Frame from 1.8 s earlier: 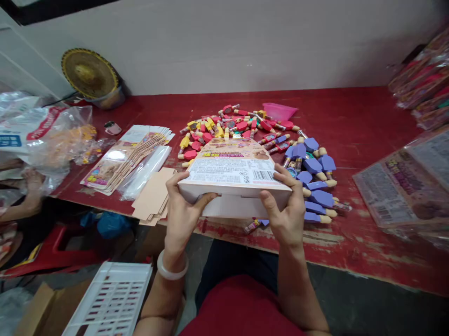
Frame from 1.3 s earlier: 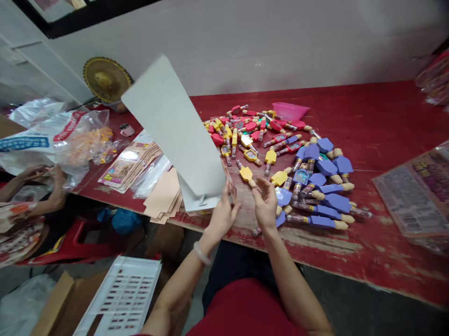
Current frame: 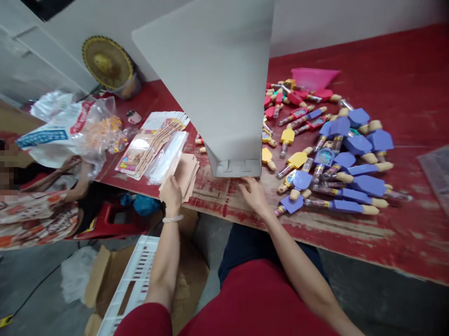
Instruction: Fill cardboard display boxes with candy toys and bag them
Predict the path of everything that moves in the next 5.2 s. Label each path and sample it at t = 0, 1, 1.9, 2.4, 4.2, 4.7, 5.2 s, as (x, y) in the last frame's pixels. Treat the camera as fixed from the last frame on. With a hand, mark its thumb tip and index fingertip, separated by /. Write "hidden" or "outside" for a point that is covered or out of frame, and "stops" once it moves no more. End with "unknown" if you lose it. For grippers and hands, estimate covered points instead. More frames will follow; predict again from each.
cardboard display box: (224, 93) (224, 93) (224, 93) (224, 93) (224, 93) (214, 96) (203, 103)
tan cardboard insert: (180, 175) (241, 200) (256, 186) (258, 213) (226, 165) (229, 166) (230, 169)
left hand: (176, 180)/(176, 179) (234, 190)/(236, 188) (246, 205)/(248, 203) (238, 196)/(222, 174) (211, 162)/(211, 161) (215, 159)/(215, 163) (234, 165)/(233, 163)
right hand: (237, 185)/(237, 180) (242, 183)/(238, 182) (263, 173)/(260, 171) (243, 198)/(241, 186) (259, 154)/(263, 159) (252, 150)/(255, 153) (257, 157)/(258, 153)

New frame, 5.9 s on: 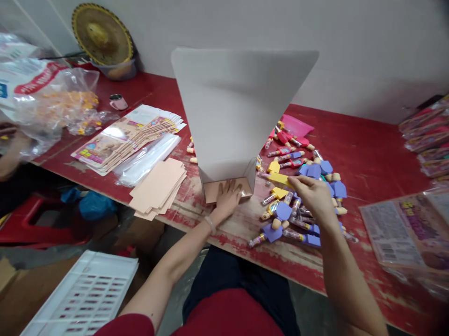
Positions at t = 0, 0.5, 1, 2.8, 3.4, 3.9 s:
yellow shovel candy toy: (279, 178) (211, 182) (204, 178) hidden (211, 174) (212, 172)
yellow shovel candy toy: (280, 192) (280, 192) (280, 192) (205, 181) (216, 183) (216, 183)
right hand: (285, 179)/(281, 181) (212, 175)/(217, 178) (203, 175)/(208, 172) (209, 182)/(208, 177) (274, 159)/(274, 163) (275, 169)/(279, 162)

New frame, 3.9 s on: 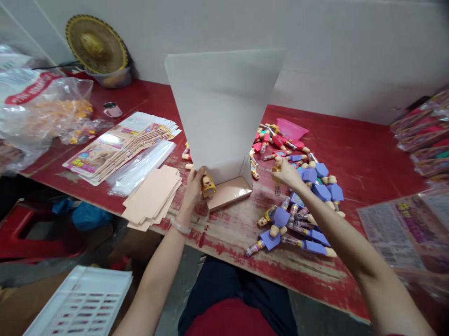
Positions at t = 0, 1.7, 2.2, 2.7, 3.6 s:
cardboard display box: (219, 126) hidden hidden hidden (236, 132)
yellow shovel candy toy: (206, 180) (198, 189) stops
yellow shovel candy toy: (277, 168) (219, 204) stops
right hand: (271, 173)/(275, 166) (260, 189)/(259, 177) (310, 176)/(306, 177) (309, 185)/(313, 185) (242, 184)/(229, 186)

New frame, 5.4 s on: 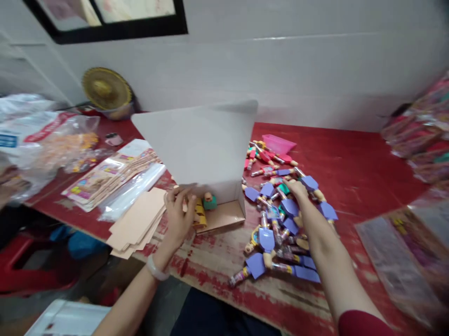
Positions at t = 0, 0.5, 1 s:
green shovel candy toy: (283, 189) (260, 200) (226, 215)

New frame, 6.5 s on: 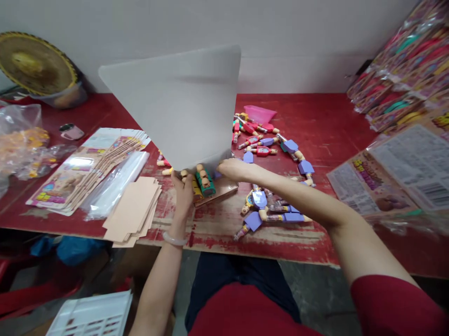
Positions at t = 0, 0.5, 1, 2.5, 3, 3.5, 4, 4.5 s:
cardboard display box: (191, 121) (188, 118) (190, 129) (190, 127) (191, 127) (192, 127) (193, 123) (188, 130)
purple shovel candy toy: (218, 173) (212, 170) hidden (214, 169) (214, 169) (214, 169) (214, 167) (234, 167)
purple shovel candy toy: (268, 142) (268, 142) (268, 142) (263, 147) (227, 173) (225, 176) (222, 172) (241, 173)
right hand: (223, 173)/(219, 176) (211, 167)/(209, 168) (213, 170)/(211, 171) (260, 140)/(267, 133) (221, 168)/(225, 167) (218, 172)/(225, 178) (214, 171)/(220, 171) (237, 159)/(242, 162)

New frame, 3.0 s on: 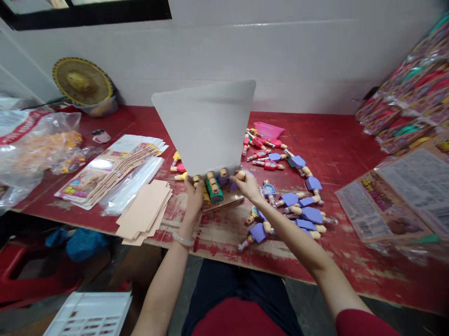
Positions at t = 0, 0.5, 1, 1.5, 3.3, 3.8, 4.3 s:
cardboard display box: (207, 138) (208, 138) (209, 134) (204, 140) (167, 153) (168, 153) (171, 152)
purple shovel candy toy: (224, 177) (224, 177) (224, 175) (243, 175) hidden hidden hidden
purple shovel candy toy: (236, 182) (233, 184) (231, 180) (249, 182) hidden hidden hidden
left hand: (202, 179)/(191, 172) (201, 180)/(191, 172) (201, 180)/(191, 173) (197, 182)/(190, 178) (177, 192)/(167, 192) unknown
right hand: (230, 176)/(234, 175) (227, 180)/(233, 186) (223, 178)/(229, 179) (246, 169)/(251, 172) (253, 153)/(253, 148) (267, 147)/(271, 143) unknown

